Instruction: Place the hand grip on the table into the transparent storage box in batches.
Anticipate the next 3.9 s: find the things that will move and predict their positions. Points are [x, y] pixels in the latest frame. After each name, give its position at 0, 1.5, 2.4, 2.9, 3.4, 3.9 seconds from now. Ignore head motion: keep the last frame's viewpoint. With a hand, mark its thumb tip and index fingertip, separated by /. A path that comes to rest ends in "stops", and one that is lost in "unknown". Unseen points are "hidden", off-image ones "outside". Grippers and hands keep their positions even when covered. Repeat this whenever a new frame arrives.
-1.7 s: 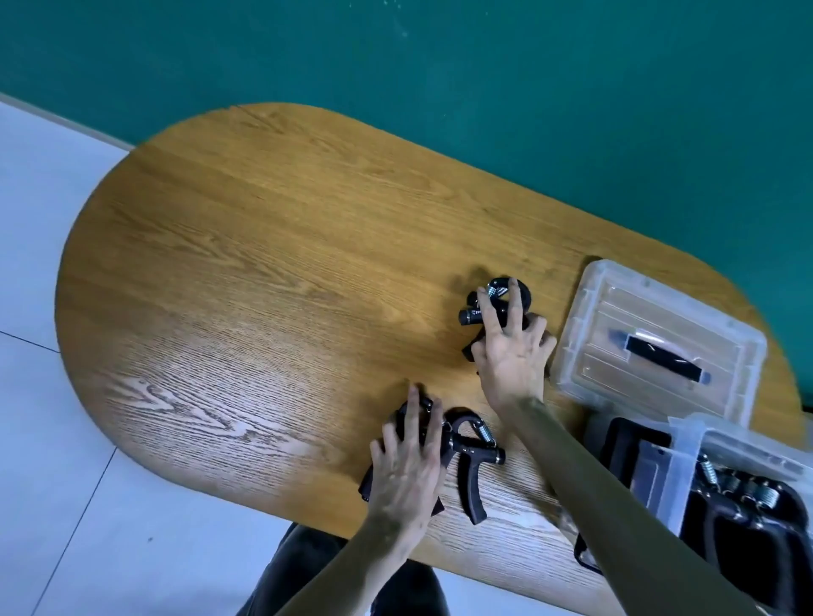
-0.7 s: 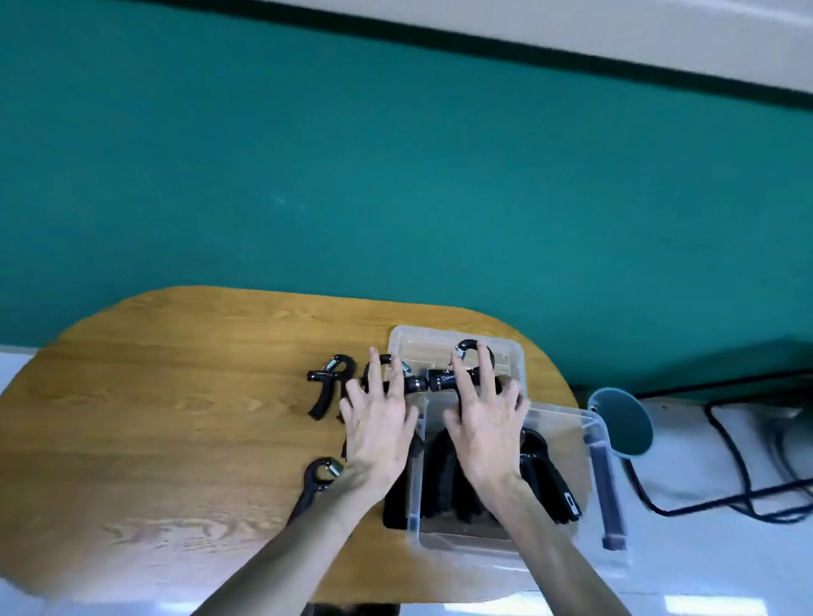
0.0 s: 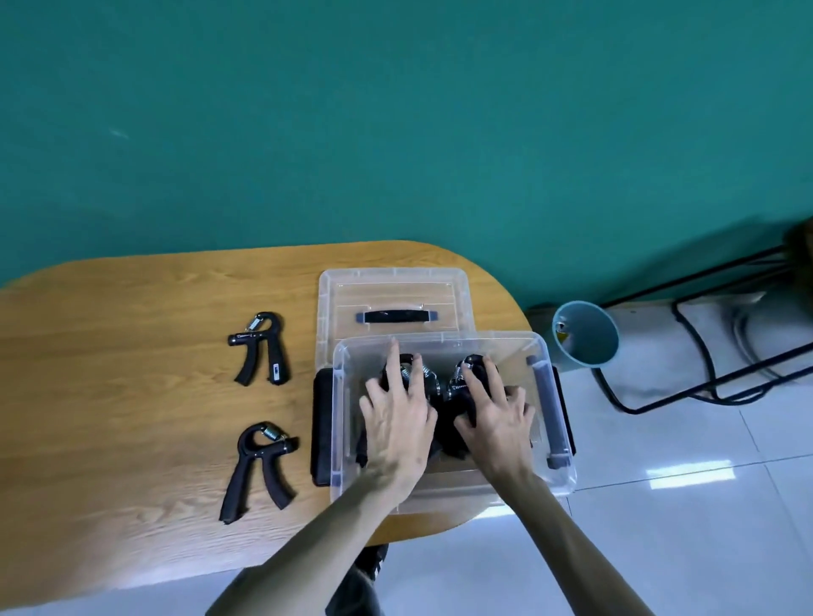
black hand grip: [260, 462] [260, 462] [260, 462] [232, 451] [204, 440] [218, 361]
black hand grip: [263, 344] [263, 344] [263, 344] [261, 348] [258, 352] [310, 312]
left hand: [422, 407]/[409, 357] [253, 400]/[231, 362] unknown
right hand: [464, 422]/[467, 369] [272, 350]/[272, 307] unknown

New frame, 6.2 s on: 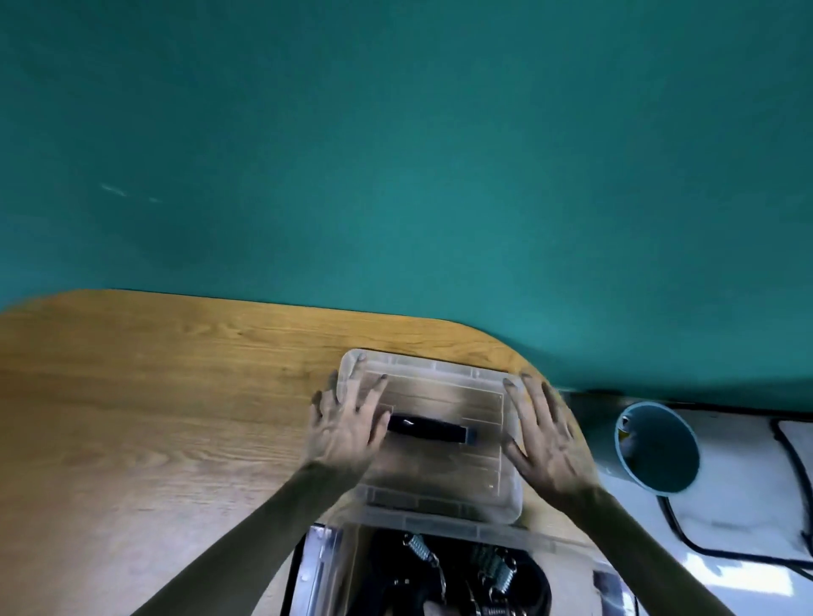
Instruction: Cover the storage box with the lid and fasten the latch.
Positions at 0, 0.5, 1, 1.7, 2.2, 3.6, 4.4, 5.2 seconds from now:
clear box lid with black handle: [429, 432] [432, 420] [435, 407] [490, 376] [494, 566] outside outside outside

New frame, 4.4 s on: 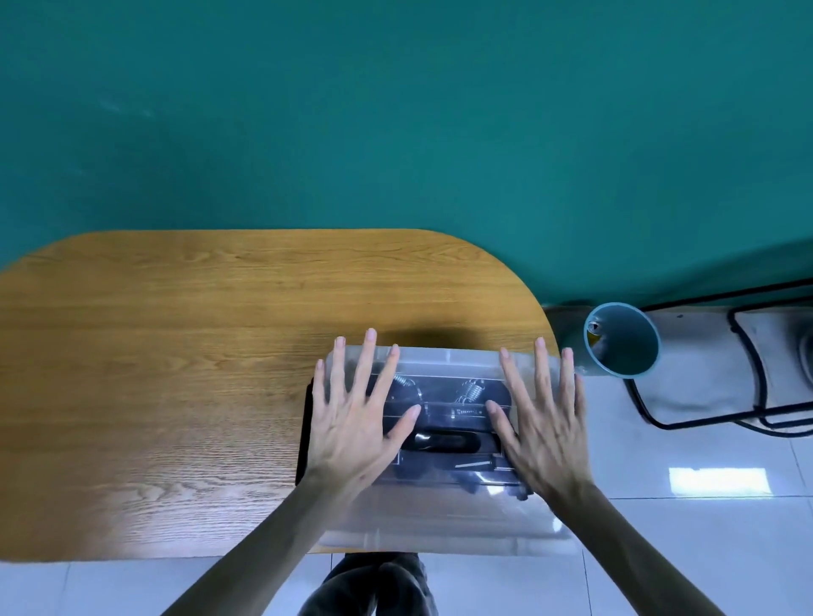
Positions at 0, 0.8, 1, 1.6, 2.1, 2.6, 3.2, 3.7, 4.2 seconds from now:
left hand: [412, 405]/[389, 350] [408, 406]/[387, 351] [391, 433]/[371, 378] [364, 450]/[344, 391] [351, 442]/[345, 394] [410, 466]/[372, 403] [405, 460]/[371, 404] stops
right hand: [497, 404]/[514, 355] [498, 401]/[511, 356] [509, 422]/[520, 377] [521, 451]/[559, 396] [526, 442]/[576, 395] [493, 461]/[530, 408] [500, 459]/[524, 410] stops

